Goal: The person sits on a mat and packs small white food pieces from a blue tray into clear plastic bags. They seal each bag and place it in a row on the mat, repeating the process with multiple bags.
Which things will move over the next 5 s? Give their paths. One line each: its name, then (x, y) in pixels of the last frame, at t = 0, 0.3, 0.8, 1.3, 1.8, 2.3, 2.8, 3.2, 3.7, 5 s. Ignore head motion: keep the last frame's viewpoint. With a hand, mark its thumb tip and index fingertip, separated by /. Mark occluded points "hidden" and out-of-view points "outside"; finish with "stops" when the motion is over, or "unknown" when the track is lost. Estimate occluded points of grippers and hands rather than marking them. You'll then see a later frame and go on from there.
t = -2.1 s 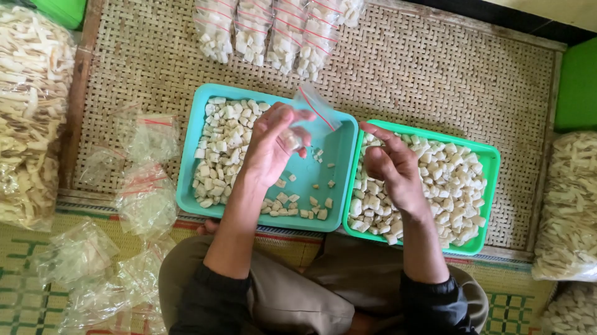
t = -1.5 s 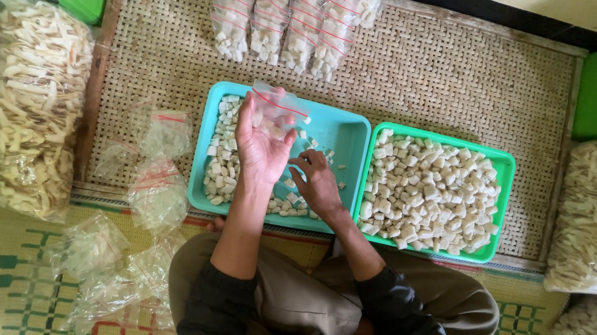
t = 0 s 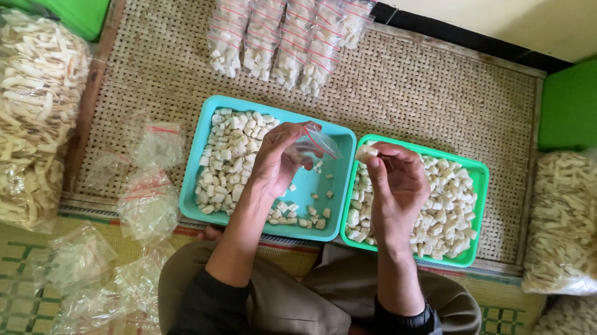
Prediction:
small clear zip bag with red stripe: (311, 145) (325, 154) (329, 157) (333, 165) (330, 164) (296, 135) (280, 129) (281, 128) (311, 145) (330, 165)
small white food piece: (366, 153) (346, 149) (331, 162) (318, 174) (315, 170) hidden hidden hidden hidden hidden
small white food piece: hidden hidden hidden hidden hidden hidden hidden hidden (360, 155) (328, 166)
left hand: (300, 129)/(304, 134) (322, 137)/(326, 141) (328, 137)/(332, 139) (337, 144)/(339, 147) (336, 143)/(337, 145) (282, 113)/(286, 121) (262, 112)/(267, 113) (264, 109)/(268, 111) (299, 123)/(305, 127) (327, 127)/(346, 145)
right hand: (372, 157)/(378, 150) (345, 154)/(355, 151) (333, 176)/(339, 158) (326, 188)/(327, 172) (332, 189)/(330, 163) (293, 194)/(293, 185) (275, 178)/(272, 176) (271, 179)/(271, 176) (362, 162)/(365, 157) (342, 176)/(341, 173)

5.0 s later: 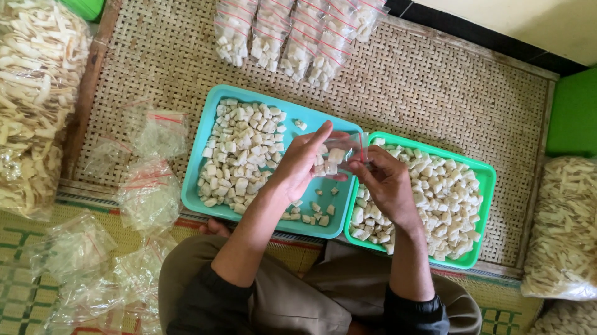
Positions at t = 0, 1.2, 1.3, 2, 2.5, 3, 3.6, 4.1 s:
small clear zip bag with red stripe: (339, 154) (346, 148) (344, 150) (298, 125) (317, 132) (328, 149) (335, 156) (338, 166)
small white food piece: hidden hidden hidden hidden hidden (363, 145) (344, 158) hidden
left hand: (340, 114)/(357, 134) (343, 140)/(342, 134) (342, 137)/(345, 134) (282, 98)/(299, 104) (308, 117)/(310, 107) (327, 128)/(328, 126) (337, 134)/(343, 134) (351, 152)/(354, 150)
right hand: (350, 167)/(348, 164) (348, 161)/(346, 143) (346, 160)/(344, 144) (316, 174)/(315, 167) (307, 165)/(309, 159) (359, 150)/(370, 152) (352, 164)/(354, 159) (354, 182)/(353, 181)

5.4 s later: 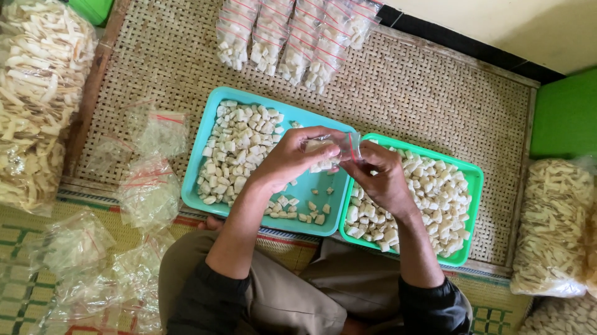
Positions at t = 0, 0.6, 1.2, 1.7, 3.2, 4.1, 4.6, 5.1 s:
small clear zip bag with red stripe: (334, 152) (330, 157) (338, 137) (337, 140) (333, 146) (229, 113) (228, 115) (309, 161)
left hand: (336, 151)/(345, 137) (338, 150)/(345, 139) (339, 154)/(338, 136) (345, 160)/(342, 149) (323, 132)/(335, 139) (198, 96)/(226, 107) (200, 98)/(226, 111) (281, 141)/(308, 146)
right hand: (343, 164)/(341, 155) (345, 173)/(337, 170) (352, 156)/(348, 156) (351, 155)/(348, 149) (338, 163)/(338, 154) (268, 176)/(266, 165) (258, 157)/(251, 148) (362, 172)/(373, 161)

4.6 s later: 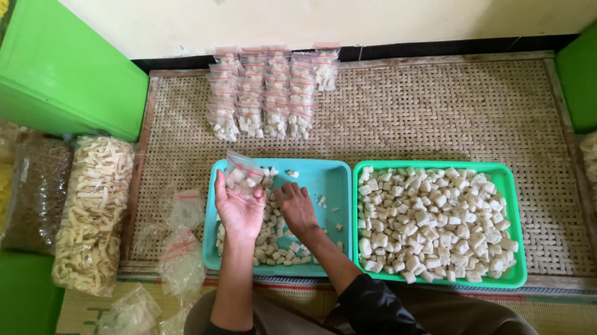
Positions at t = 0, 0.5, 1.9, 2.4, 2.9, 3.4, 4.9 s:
small clear zip bag with red stripe: (243, 176) (316, 196) (358, 222) (351, 228) (276, 181) (268, 177) (333, 221)
small white food piece: hidden (364, 186) (361, 217) (352, 223) hidden hidden hidden
left hand: (218, 169)/(240, 173) (287, 185)/(313, 183) (352, 224)/(371, 212) (346, 212)/(369, 217) (243, 165)/(283, 157) (238, 161)/(277, 149) (321, 192)/(355, 211)
right hand: (285, 202)/(278, 195) (360, 195)/(370, 182) (374, 226)/(370, 214) (367, 229)/(360, 218) (340, 223)/(338, 208) (292, 217)/(289, 208) (338, 214)/(340, 202)

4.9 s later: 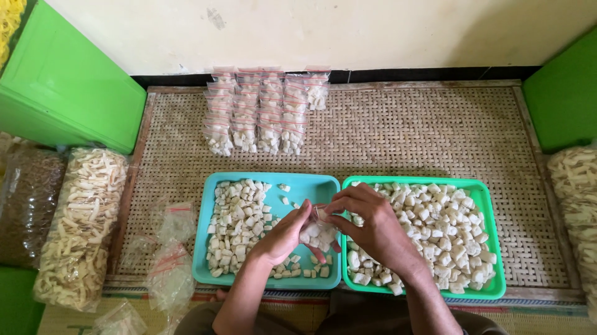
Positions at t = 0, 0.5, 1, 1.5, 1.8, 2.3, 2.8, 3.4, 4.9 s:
small clear zip bag with red stripe: (320, 231) (327, 234) (330, 233) (331, 222) (336, 220) (343, 215) (337, 222) (338, 221) (317, 98)
left hand: (308, 203)/(342, 222) (324, 219)/(345, 225) (329, 214)/(342, 220) (336, 221)/(341, 212) (337, 213)/(341, 205) (343, 217)/(342, 207) (327, 207)/(333, 218) (329, 213)/(335, 206) (311, 190)/(320, 198)
right hand: (325, 224)/(326, 212) (337, 237)/(328, 215) (339, 228)/(337, 222) (344, 222)/(348, 209) (350, 210)/(350, 207) (357, 203)/(354, 206) (355, 208)/(351, 209) (348, 211)/(347, 207) (316, 106)/(323, 103)

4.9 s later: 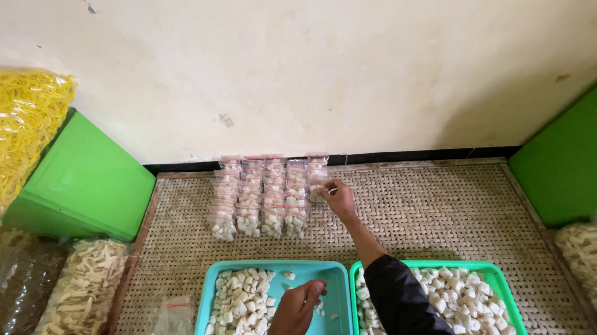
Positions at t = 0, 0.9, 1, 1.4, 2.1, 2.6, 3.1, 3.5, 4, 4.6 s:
small clear zip bag with red stripe: (318, 187) (310, 225) stops
left hand: (318, 282)/(327, 288) (245, 309)/(254, 302) (221, 327)/(226, 320) outside outside outside outside outside outside outside
right hand: (317, 190)/(323, 187) (338, 301)/(340, 301) outside outside outside outside outside outside outside outside

